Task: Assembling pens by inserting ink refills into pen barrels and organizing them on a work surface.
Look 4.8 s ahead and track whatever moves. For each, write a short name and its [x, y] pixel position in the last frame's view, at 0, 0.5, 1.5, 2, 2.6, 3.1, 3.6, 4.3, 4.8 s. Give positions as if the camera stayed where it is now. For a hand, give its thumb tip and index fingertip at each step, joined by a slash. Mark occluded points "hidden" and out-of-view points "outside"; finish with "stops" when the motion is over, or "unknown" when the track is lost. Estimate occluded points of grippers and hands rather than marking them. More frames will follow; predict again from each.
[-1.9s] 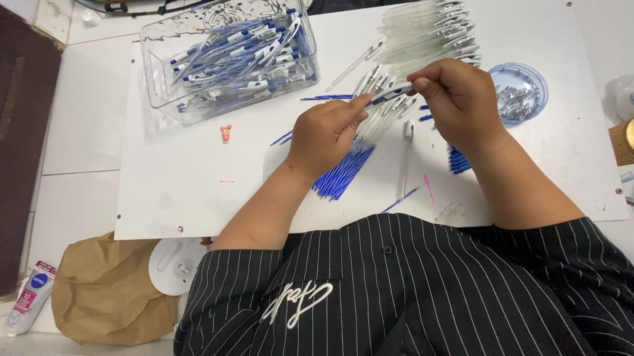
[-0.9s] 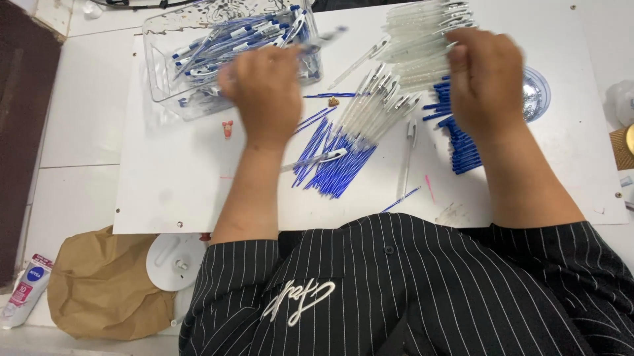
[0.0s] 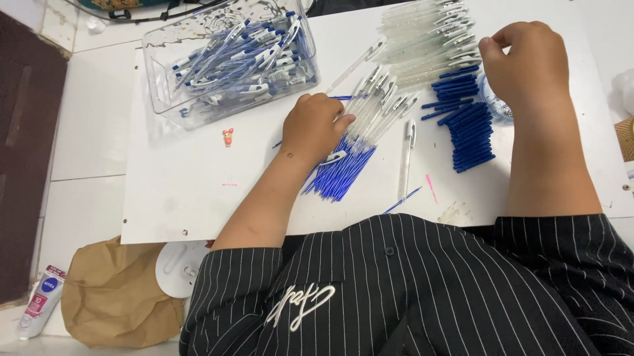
clear pen barrel with white clip: [351, 105] [346, 93] [363, 95] [365, 94] [362, 94] [362, 95] [364, 96] [368, 96] [371, 99]
small metal spring: hidden hidden hidden hidden hidden hidden hidden [502, 60] [495, 73]
left hand: [349, 117]/[339, 122] [335, 101]/[333, 103] [350, 107]/[346, 101] [352, 106]/[345, 101] [348, 107]/[342, 102] [349, 107]/[344, 103] [351, 110]/[344, 105] [354, 112]/[350, 106] [356, 112]/[349, 108]
right hand: [490, 43]/[496, 45] [494, 95]/[506, 74] [489, 83]/[499, 72] [497, 66]/[518, 70] [503, 114]/[515, 72] [506, 77]/[517, 68] [519, 87]/[516, 70] [508, 49]/[509, 52] [502, 83]/[500, 66]

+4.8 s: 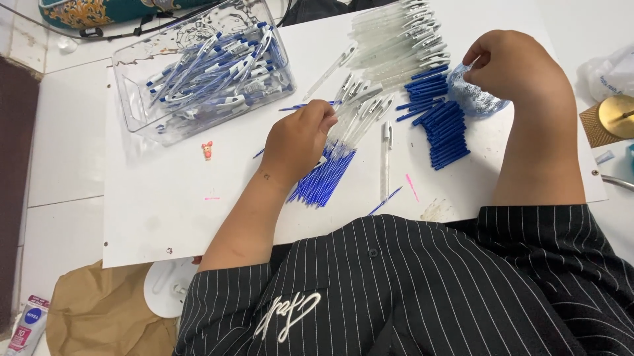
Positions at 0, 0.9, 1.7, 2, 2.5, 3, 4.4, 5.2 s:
clear pen barrel with white clip: [347, 104] [351, 101] [307, 73] [327, 83] [335, 95] [337, 94] [341, 101] [342, 100]
thin blue ink refill: hidden hidden hidden hidden hidden [338, 156] [442, 46] [457, 50]
small metal spring: [467, 71] [387, 80] hidden hidden hidden hidden hidden hidden
left hand: [333, 118]/[326, 115] [336, 119]/[332, 111] [302, 97]/[306, 91] [313, 105]/[317, 101] [321, 109]/[322, 103] [322, 110]/[320, 103] [328, 115]/[329, 108] [329, 114]/[330, 107]
right hand: [474, 80]/[470, 64] [397, 81]/[385, 76] [409, 57]/[406, 30] [351, 156]/[334, 151] [351, 175]/[342, 172] [356, 167]/[342, 164] [450, 41]/[426, 50] [449, 46]/[428, 59]

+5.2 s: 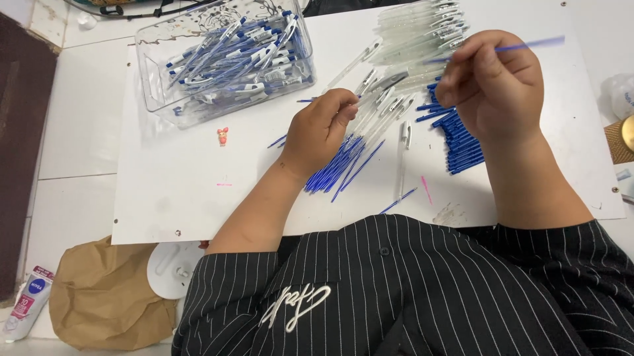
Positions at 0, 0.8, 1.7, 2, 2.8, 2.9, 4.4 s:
clear pen barrel with white clip: [368, 94] [368, 94] [372, 96] [376, 97] [379, 101] [378, 97] hidden
thin blue ink refill: [495, 50] [368, 95] [369, 98] [373, 99] [374, 104] [373, 100] hidden
blue pen plunger: hidden hidden [440, 76] [435, 78] [429, 84] [424, 76] hidden
left hand: [353, 108]/[354, 100] [353, 107]/[353, 101] [355, 108]/[356, 99] [354, 110]/[358, 100] [355, 114]/[361, 105] [355, 110]/[358, 101] [230, 61]/[223, 38]
right hand: [487, 45]/[463, 58] [422, 117]/[422, 90] [425, 85]/[430, 77] [428, 77]/[423, 74] [438, 75]/[438, 49] [437, 63]/[444, 63] [437, 45]/[440, 35]

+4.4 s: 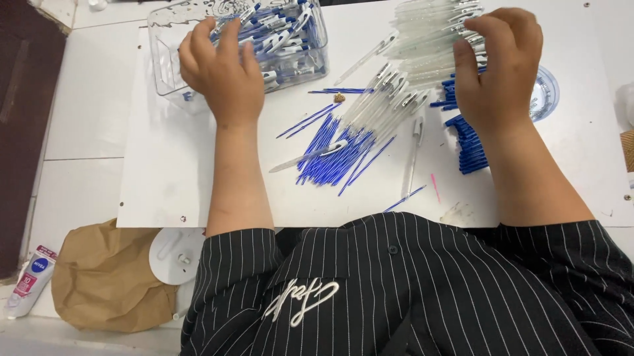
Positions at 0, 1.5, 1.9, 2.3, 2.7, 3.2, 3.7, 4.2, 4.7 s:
clear pen barrel with white clip: hidden [359, 82] [401, 93] [400, 91] [398, 91] [399, 93] [399, 90] [359, 48] [372, 58]
left hand: [245, 45]/[239, 20] [344, 91]/[341, 93] [374, 101]/[381, 95] [372, 99]/[377, 93] [369, 98]/[375, 92] [371, 102]/[378, 96] [369, 99]/[376, 95] [347, 77]/[357, 66] [352, 82]/[354, 74]
right hand: [463, 38]/[467, 26] [528, 75]/[530, 72] [469, 77]/[472, 74] [456, 82]/[458, 81] [464, 76]/[465, 75] [454, 82]/[455, 81] [451, 79]/[452, 80] [407, 112]/[409, 63] [376, 177]/[374, 172]

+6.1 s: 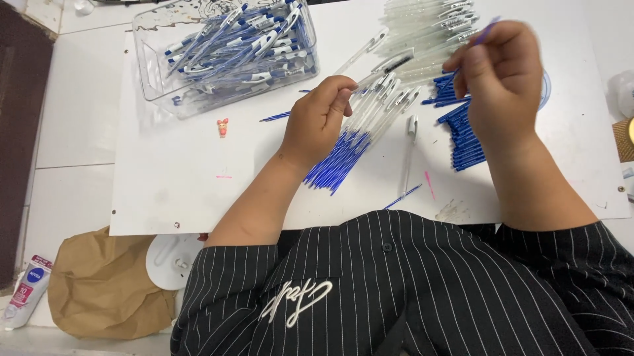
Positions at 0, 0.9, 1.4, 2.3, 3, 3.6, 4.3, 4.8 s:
clear pen barrel with white clip: [371, 78] [374, 82] [375, 82] [371, 76] [381, 95] [380, 90] [378, 91] [383, 98]
thin blue ink refill: [479, 39] [374, 83] [373, 84] [369, 78] [377, 97] [376, 93] [375, 93] [379, 99]
blue pen plunger: hidden hidden [448, 87] [454, 56] [448, 80] [442, 72] [422, 82] hidden
left hand: [345, 93]/[355, 88] [349, 96]/[357, 90] [349, 96]/[354, 89] [349, 96]/[357, 90] [355, 103]/[363, 96] [356, 100]/[361, 94] [353, 99]/[360, 92] [358, 108]/[365, 100]
right hand: [473, 50]/[484, 39] [421, 100]/[420, 90] [444, 91]/[434, 84] [454, 57]/[450, 52] [430, 86]/[434, 79] [450, 84]/[443, 48] [427, 86]/[423, 84] [434, 79]/[427, 102]

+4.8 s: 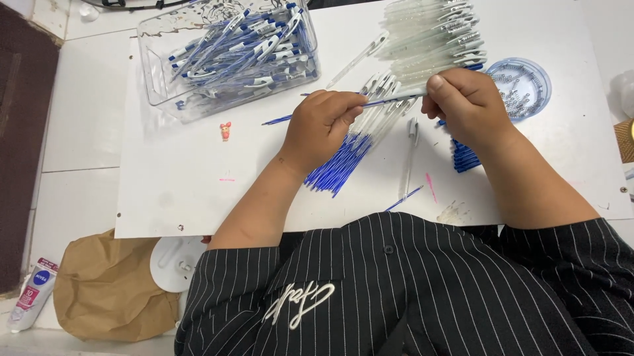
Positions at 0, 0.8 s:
left hand: [359, 110]/[365, 102] [320, 84]/[323, 72]
right hand: [434, 81]/[428, 104] [472, 43]/[471, 42]

